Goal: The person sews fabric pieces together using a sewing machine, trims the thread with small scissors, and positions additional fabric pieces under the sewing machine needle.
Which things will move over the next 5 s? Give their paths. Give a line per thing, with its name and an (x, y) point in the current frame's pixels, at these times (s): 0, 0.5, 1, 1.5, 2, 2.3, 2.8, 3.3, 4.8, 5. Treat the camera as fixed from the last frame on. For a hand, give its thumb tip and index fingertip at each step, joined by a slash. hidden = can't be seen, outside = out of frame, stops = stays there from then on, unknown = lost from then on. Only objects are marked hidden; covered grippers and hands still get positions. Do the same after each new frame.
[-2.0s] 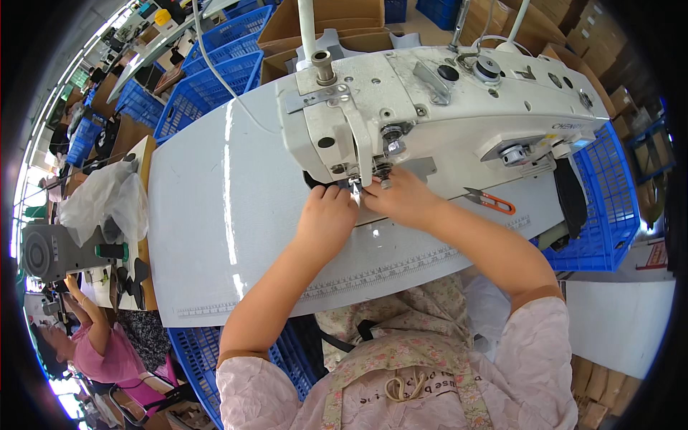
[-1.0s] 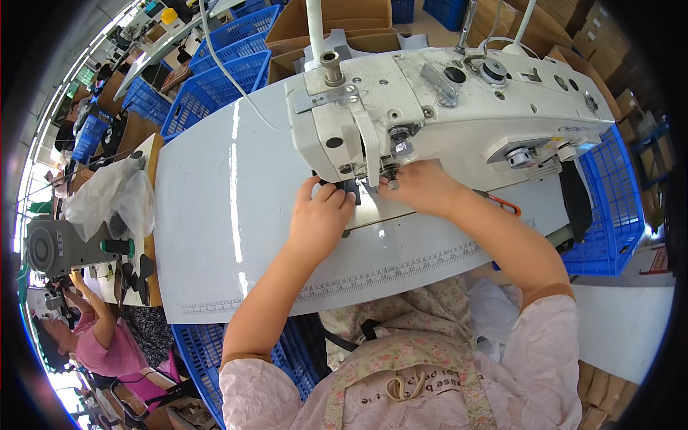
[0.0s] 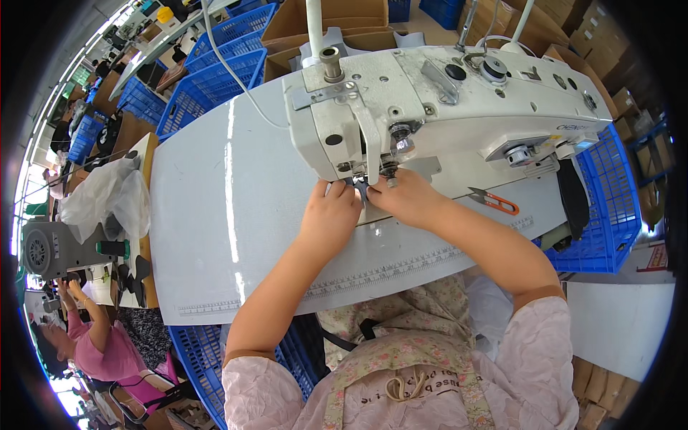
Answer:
gray and black fabric shoe upper: (355, 187) (353, 185) (354, 184) (353, 182) hidden hidden hidden hidden (266, 141) (268, 147)
left hand: (351, 209)/(352, 200) (350, 208)/(353, 199) (347, 208)/(353, 196) (346, 204)/(350, 193) (349, 200)/(345, 191) (350, 197)/(344, 192) (346, 198)/(343, 195) (347, 198)/(341, 197) (307, 189)/(308, 180) (296, 199)/(298, 185)
right hand: (381, 199)/(376, 194) (381, 196)/(371, 181) (379, 198)/(379, 192) (385, 201)/(370, 187) (381, 198)/(380, 191) (379, 197)/(383, 192) (376, 193)/(380, 191) (376, 197)/(381, 194) (389, 205)/(383, 197) (414, 211)/(406, 203)

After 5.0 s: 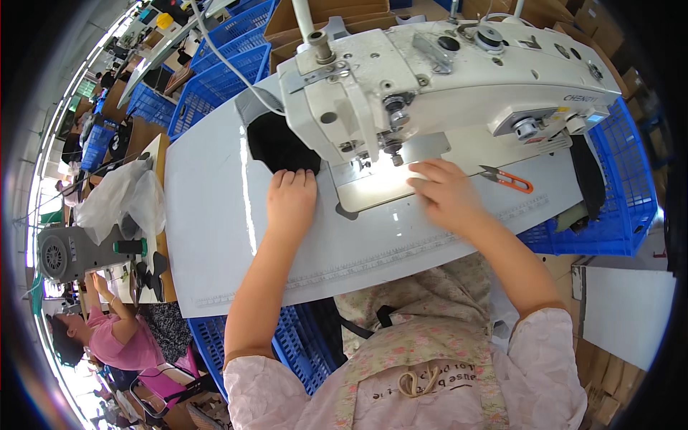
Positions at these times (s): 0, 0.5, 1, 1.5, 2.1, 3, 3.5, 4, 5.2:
gray and black fabric shoe upper: (275, 138) (271, 148) (261, 140) (239, 147) (224, 188) (224, 198) (223, 198) (215, 198) (209, 200)
orange-handled thread snips: (507, 180) (506, 179) (503, 179) (431, 221) (400, 236) (293, 209) (309, 210) (316, 212) (321, 220)
left hand: (307, 186)/(308, 173) (293, 184)/(293, 176) (281, 177)/(279, 170) (264, 184)/(261, 176) (266, 207)/(259, 205) (271, 216)/(266, 206) (271, 216)/(265, 207) (259, 209)/(252, 208) (228, 196)/(227, 207)
right hand: (424, 192)/(415, 184) (514, 190)/(517, 175) (514, 188)/(512, 180) (421, 232)/(425, 214) (394, 247)/(396, 227) (305, 215)/(308, 210) (320, 214)/(320, 209) (317, 222)/(313, 198) (322, 230)/(316, 207)

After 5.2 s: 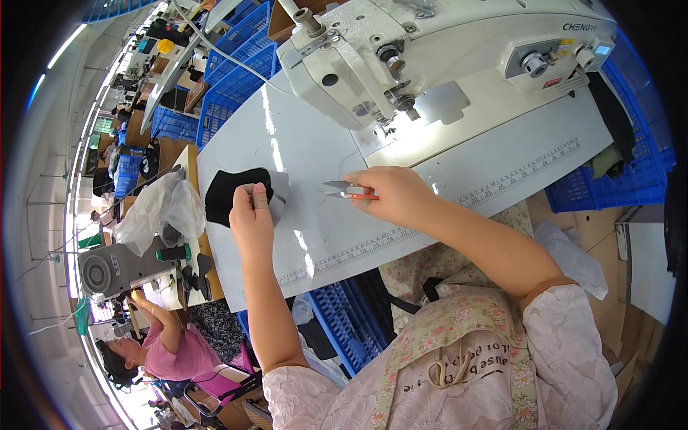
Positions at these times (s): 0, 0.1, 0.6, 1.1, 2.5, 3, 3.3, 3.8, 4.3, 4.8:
orange-handled thread snips: (353, 190) (344, 191) (308, 191) (342, 192) (463, 136) stops
left hand: (259, 182)/(260, 194) (264, 182)/(263, 194) (273, 181)/(272, 194) (252, 180)/(249, 189) (376, 124)/(371, 133) (378, 129)/(370, 128) (375, 126)/(368, 127) (379, 140)/(377, 139) (381, 141)/(381, 140) (388, 251)/(385, 252)
right hand: (356, 201)/(346, 179) (347, 200)/(336, 178) (314, 197)/(317, 191) (350, 198)/(339, 179) (474, 146)/(474, 132) (474, 146)/(474, 133) (473, 146)/(474, 133) (474, 146)/(473, 134) (474, 147)/(473, 134) (477, 139)/(479, 136)

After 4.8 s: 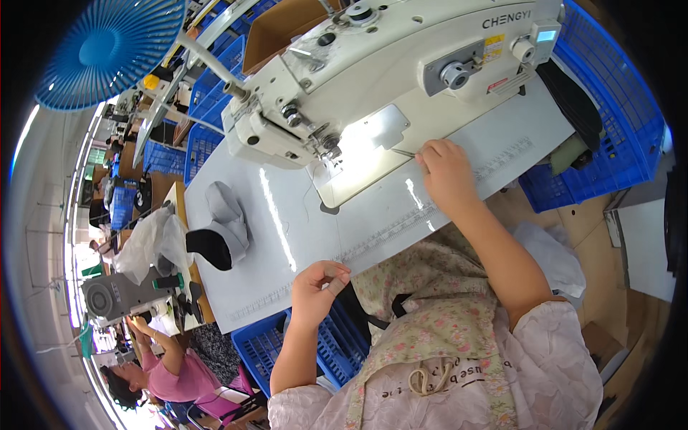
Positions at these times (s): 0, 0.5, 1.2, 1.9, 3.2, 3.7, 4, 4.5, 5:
orange-handled thread snips: (412, 155) (398, 227) (383, 228) (432, 153) stops
left hand: (343, 272)/(341, 273) (335, 273)/(333, 267) (342, 271)/(339, 268) (329, 252)/(327, 249) (319, 171)/(314, 171) (328, 161)/(326, 164) stops
right hand: (419, 159)/(422, 155) (396, 241)/(394, 220) (393, 236)/(388, 219) (359, 224)/(355, 216) (344, 154)/(350, 151) (352, 157)/(351, 150) (352, 158)/(354, 155) (355, 161)/(355, 150) (349, 163)/(355, 151)

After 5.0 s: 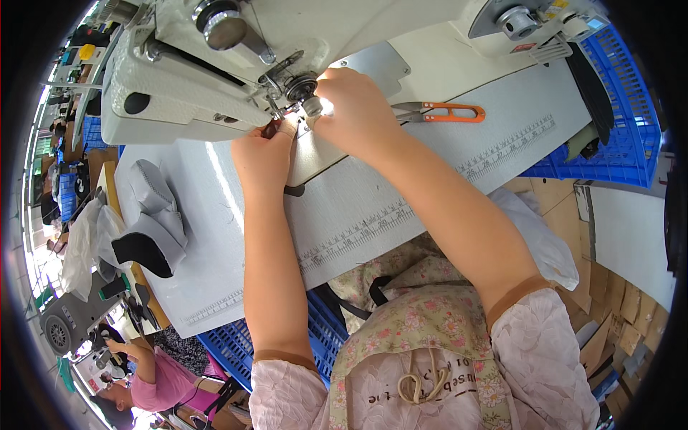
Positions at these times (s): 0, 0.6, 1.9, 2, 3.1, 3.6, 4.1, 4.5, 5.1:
orange-handled thread snips: (440, 113) (440, 113) (440, 113) (440, 113) (440, 113) (440, 113) (422, 111) (424, 111) (274, 149)
left hand: (288, 120)/(284, 116) (287, 120)/(282, 116) (280, 120)/(274, 123) (267, 121)/(261, 121) (300, 148)/(298, 147) (252, 126)/(244, 126) (255, 137)/(246, 128) (255, 133)/(251, 134) (249, 145)/(248, 147)
right hand: (315, 119)/(324, 102) (321, 116)/(324, 103) (320, 113)/(317, 108) (324, 115)/(326, 109) (316, 127)/(316, 128) (324, 126)/(318, 126) (428, 111)/(422, 89) (432, 116)/(432, 109) (299, 157)/(276, 134)

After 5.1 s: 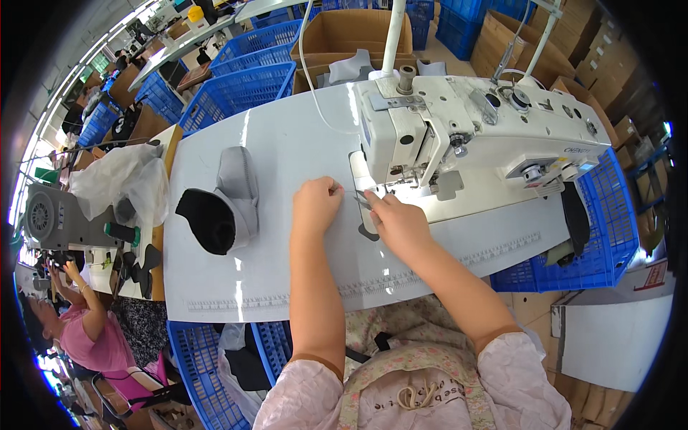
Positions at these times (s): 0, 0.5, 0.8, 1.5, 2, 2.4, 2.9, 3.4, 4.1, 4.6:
gray and black fabric shoe upper: (224, 204) (224, 204) (224, 204) (224, 204) (224, 204) (213, 208) (315, 274) (367, 302) (376, 263) (367, 263)
orange-handled thread snips: (367, 202) (356, 196) (360, 195) (431, 231) (454, 219) (448, 219) (462, 230) stops
left hand: (339, 191)/(335, 193) (336, 189)/(330, 192) (338, 189)/(331, 192) (339, 321)/(338, 316) (303, 322)/(303, 313) (216, 241)/(207, 230) (304, 311)/(278, 259) (378, 338)/(364, 281) (370, 204)/(363, 216) (380, 197)/(366, 207)
right hand: (376, 215)/(368, 194) (369, 212)/(361, 190) (375, 217)/(365, 192) (427, 237)/(427, 215) (455, 227)/(456, 208) (448, 230)/(447, 213) (358, 352)/(355, 300) (388, 298)/(386, 253) (425, 243)/(424, 210) (403, 245)/(393, 220)

